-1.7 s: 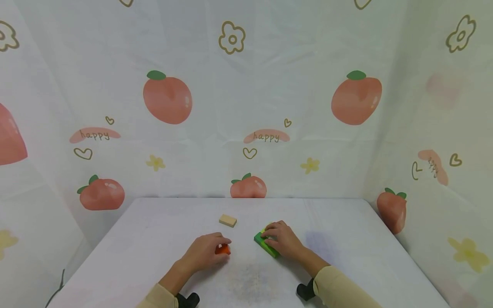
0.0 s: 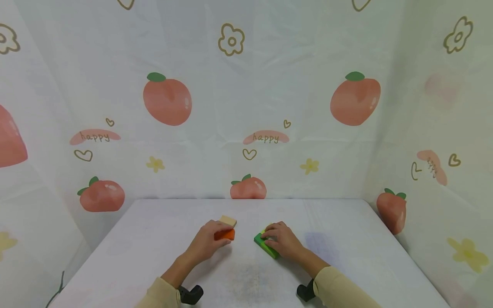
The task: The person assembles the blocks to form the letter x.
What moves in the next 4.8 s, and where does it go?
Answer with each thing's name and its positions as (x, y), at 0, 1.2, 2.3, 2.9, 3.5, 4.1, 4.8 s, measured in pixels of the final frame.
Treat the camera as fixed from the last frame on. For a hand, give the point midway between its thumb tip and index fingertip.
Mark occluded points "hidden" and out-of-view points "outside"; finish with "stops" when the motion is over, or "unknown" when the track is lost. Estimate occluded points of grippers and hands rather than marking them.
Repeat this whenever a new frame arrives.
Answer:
orange block: (226, 234) (231, 226) (238, 233) (240, 237) (243, 241) (245, 242) (249, 244)
left hand: (229, 236) (236, 227) (242, 235) (244, 238) (246, 242) (249, 243) (252, 244)

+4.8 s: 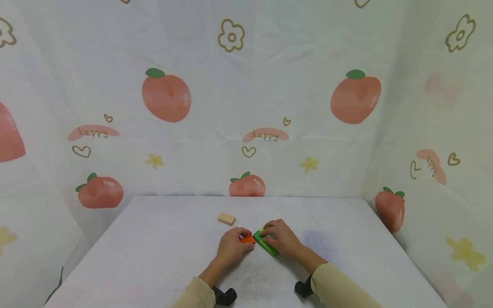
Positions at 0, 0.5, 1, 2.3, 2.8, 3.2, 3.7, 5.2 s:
left hand: (250, 242) (251, 240) (251, 241) (253, 241) (244, 233) (233, 224) (226, 220) (225, 221)
right hand: (259, 239) (260, 240) (260, 239) (260, 239) (259, 241) (256, 244) (252, 252) (253, 253)

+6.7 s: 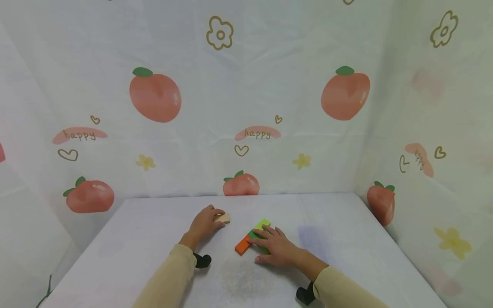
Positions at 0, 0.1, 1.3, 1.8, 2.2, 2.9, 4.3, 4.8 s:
plain wooden block: (223, 218) (222, 218) (226, 219) (229, 221) (231, 222) (235, 227) (238, 229) (240, 231)
left hand: (221, 221) (222, 220) (226, 220) (228, 222) (230, 224) (235, 228) (238, 232) (239, 234)

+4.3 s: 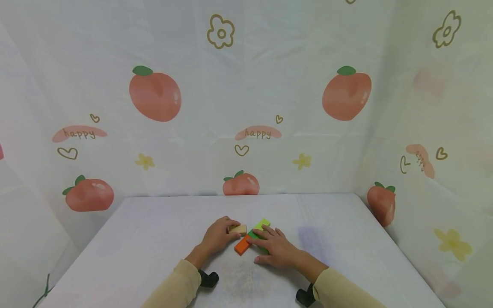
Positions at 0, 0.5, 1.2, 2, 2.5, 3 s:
left hand: (238, 232) (238, 234) (237, 235) (244, 240) stops

